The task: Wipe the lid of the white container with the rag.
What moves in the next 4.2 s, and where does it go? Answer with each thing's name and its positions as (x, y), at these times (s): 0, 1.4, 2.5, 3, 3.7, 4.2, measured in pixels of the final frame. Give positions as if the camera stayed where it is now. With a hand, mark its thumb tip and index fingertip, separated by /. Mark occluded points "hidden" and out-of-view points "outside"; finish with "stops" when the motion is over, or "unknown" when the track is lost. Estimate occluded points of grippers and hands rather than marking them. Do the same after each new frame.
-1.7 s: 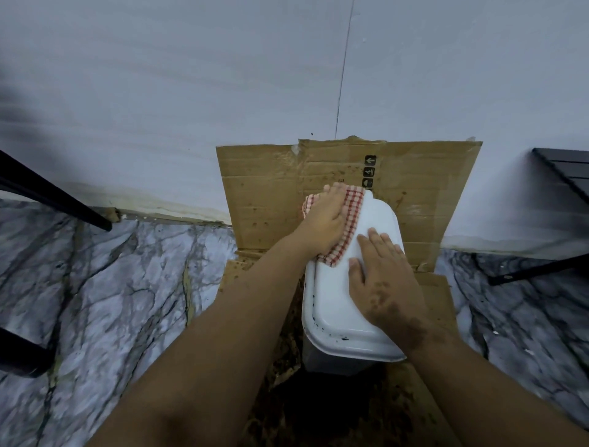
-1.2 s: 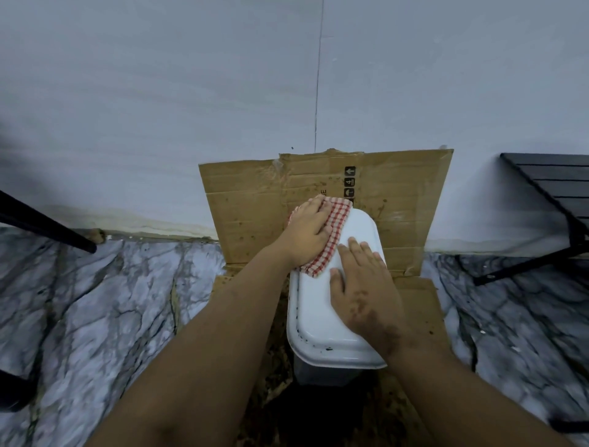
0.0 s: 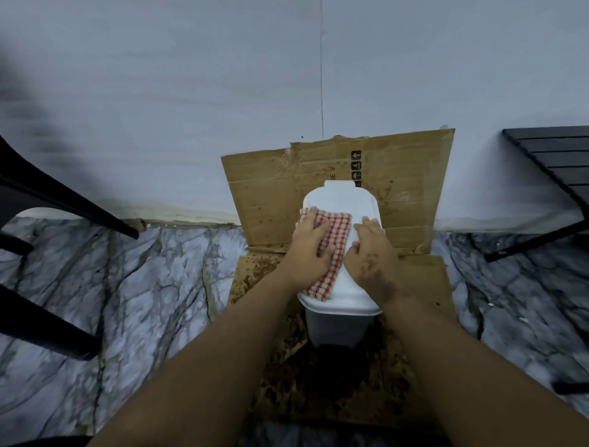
red and white checkered rag: (327, 251) (327, 233) (324, 272) (325, 229) (322, 254) (320, 276)
left hand: (331, 245)/(323, 217) (338, 224)/(329, 203) (338, 256)/(320, 234) (338, 219)/(324, 199) (290, 269)/(291, 253) (275, 245)/(284, 237)
right hand: (355, 246)/(358, 231) (373, 249)/(362, 233) (371, 252)/(359, 234) (373, 251)/(359, 233) (300, 233)/(305, 210) (295, 275)/(300, 239)

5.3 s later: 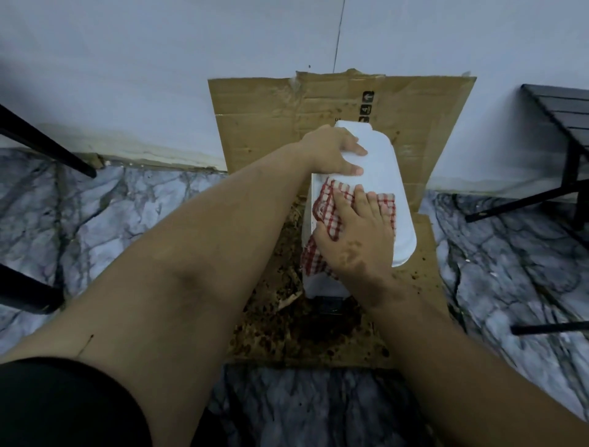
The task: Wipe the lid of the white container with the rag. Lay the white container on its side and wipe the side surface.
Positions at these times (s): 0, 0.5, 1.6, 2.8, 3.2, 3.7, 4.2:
white lidded plastic bin: (357, 210) (352, 210) (350, 214) (361, 213) (380, 211) (395, 211) (390, 208)
red and white checkered rag: (345, 226) (350, 233) (369, 236) (356, 238) (417, 239) (442, 241) (414, 216)
left hand: (362, 170)/(361, 152) (360, 171)/(361, 152) (355, 170)/(357, 154) (344, 279)/(312, 238) (388, 269)/(355, 221) (396, 271)/(373, 224) (386, 267)/(362, 222)
right hand: (319, 219)/(340, 186) (324, 233)/(340, 193) (342, 247)/(346, 196) (338, 228)/(357, 186) (410, 226)/(426, 189) (434, 229)/(453, 194) (403, 179)/(410, 151)

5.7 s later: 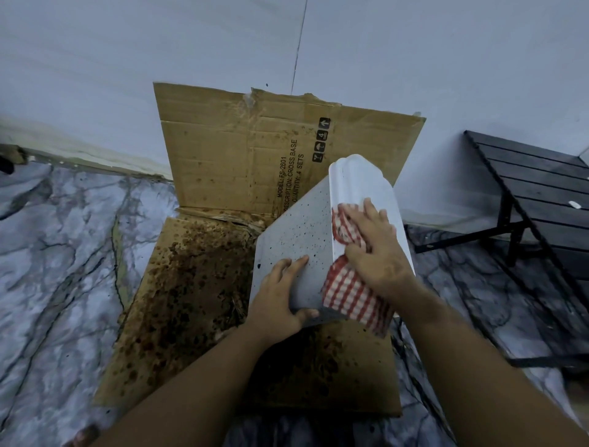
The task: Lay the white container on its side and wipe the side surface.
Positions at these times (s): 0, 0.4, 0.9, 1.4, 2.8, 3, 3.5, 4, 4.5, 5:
red and white checkered rag: (355, 272) (346, 273) (343, 270) (347, 223) (342, 282) (339, 287) (340, 208) (338, 268) (326, 265) (319, 277)
left hand: (323, 307)/(305, 255) (320, 304)/(299, 252) (319, 304)/(298, 252) (320, 297)/(302, 247) (319, 308)/(305, 253) (312, 307)/(304, 251) (314, 297)/(297, 247) (310, 301)/(296, 250) (307, 296)/(290, 248) (298, 297)/(286, 249)
right hand: (348, 242)/(346, 202) (341, 246)/(339, 213) (335, 240)/(340, 214) (338, 185)/(342, 170) (350, 268)/(357, 236) (349, 282)/(356, 248) (323, 181)/(341, 156) (319, 238)/(330, 198) (310, 234)/(320, 197) (306, 256)/(312, 216)

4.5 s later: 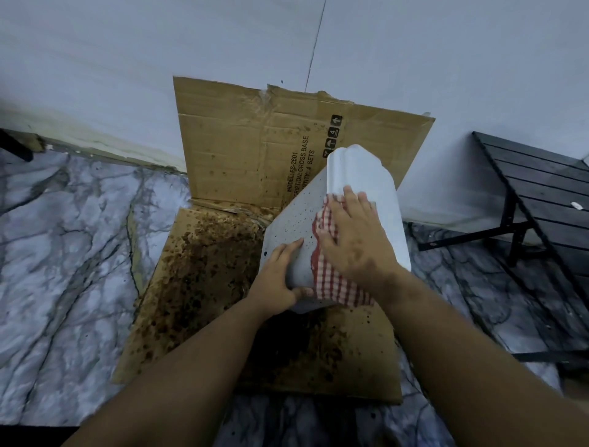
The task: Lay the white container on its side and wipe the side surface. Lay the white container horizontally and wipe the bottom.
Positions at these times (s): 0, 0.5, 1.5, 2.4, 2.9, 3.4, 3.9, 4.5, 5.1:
white lidded plastic bin: (333, 230) (333, 231) (314, 225) (305, 226) (282, 221) (242, 216) (233, 218) (231, 223) (293, 235)
red and white checkered rag: (339, 254) (333, 265) (297, 253) (323, 265) (274, 253) (248, 262) (259, 265) (271, 280) (341, 292)
left hand: (318, 284)/(302, 238) (309, 285)/(299, 240) (245, 270)/(252, 235) (310, 197)/(316, 179) (270, 176)/(272, 163) (203, 165)/(207, 152) (191, 166)/(196, 154) (188, 164)/(190, 153) (248, 185)/(249, 172)
right hand: (325, 225)/(335, 190) (321, 245)/(327, 208) (282, 257)/(293, 213) (334, 244)/(355, 225) (291, 243)/(300, 220) (262, 251)/(276, 239) (269, 246)/(282, 238) (283, 262)/(297, 261) (354, 275)/(366, 269)

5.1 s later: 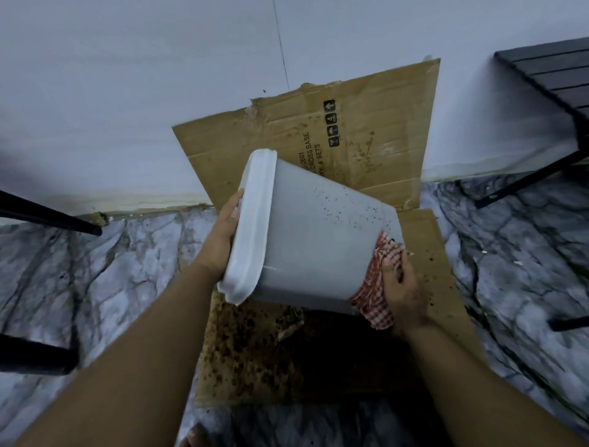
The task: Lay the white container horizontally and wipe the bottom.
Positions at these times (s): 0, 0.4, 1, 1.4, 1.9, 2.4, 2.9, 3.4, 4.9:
white lidded plastic bin: (308, 238) (329, 261) (328, 264) (324, 270) (321, 272) (323, 271) (323, 271) (320, 271) (317, 272)
red and white checkered rag: (380, 282) (391, 289) (298, 283) (288, 294) (278, 295) (278, 249) (282, 257) (332, 263) (348, 249)
left hand: (244, 205)/(247, 191) (265, 243)/(267, 226) (251, 256)/(256, 250) (247, 268)/(253, 261) (250, 267)/(247, 258) (246, 273)/(244, 260) (247, 275)/(245, 260) (249, 268)/(242, 253) (258, 271)/(249, 251)
right hand: (387, 261)/(403, 250) (394, 272)/(412, 264) (290, 268)/(303, 242) (282, 289)/(288, 257) (270, 293)/(275, 263) (265, 244)/(268, 222) (266, 255)/(269, 231) (321, 260)/(327, 235) (336, 244)/(340, 221)

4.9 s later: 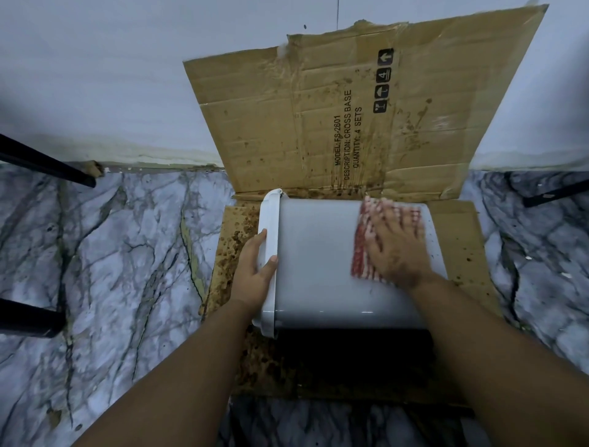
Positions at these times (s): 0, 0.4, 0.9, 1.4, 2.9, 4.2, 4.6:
red and white checkered rag: (385, 240) (300, 225) (397, 222) (360, 224) (396, 283) (389, 229) (420, 290)
right hand: (372, 233)/(378, 206) (290, 213)/(291, 198) (388, 200)/(390, 198) (350, 210)/(353, 194) (384, 287)/(393, 253) (381, 212)/(383, 198) (421, 293)/(432, 265)

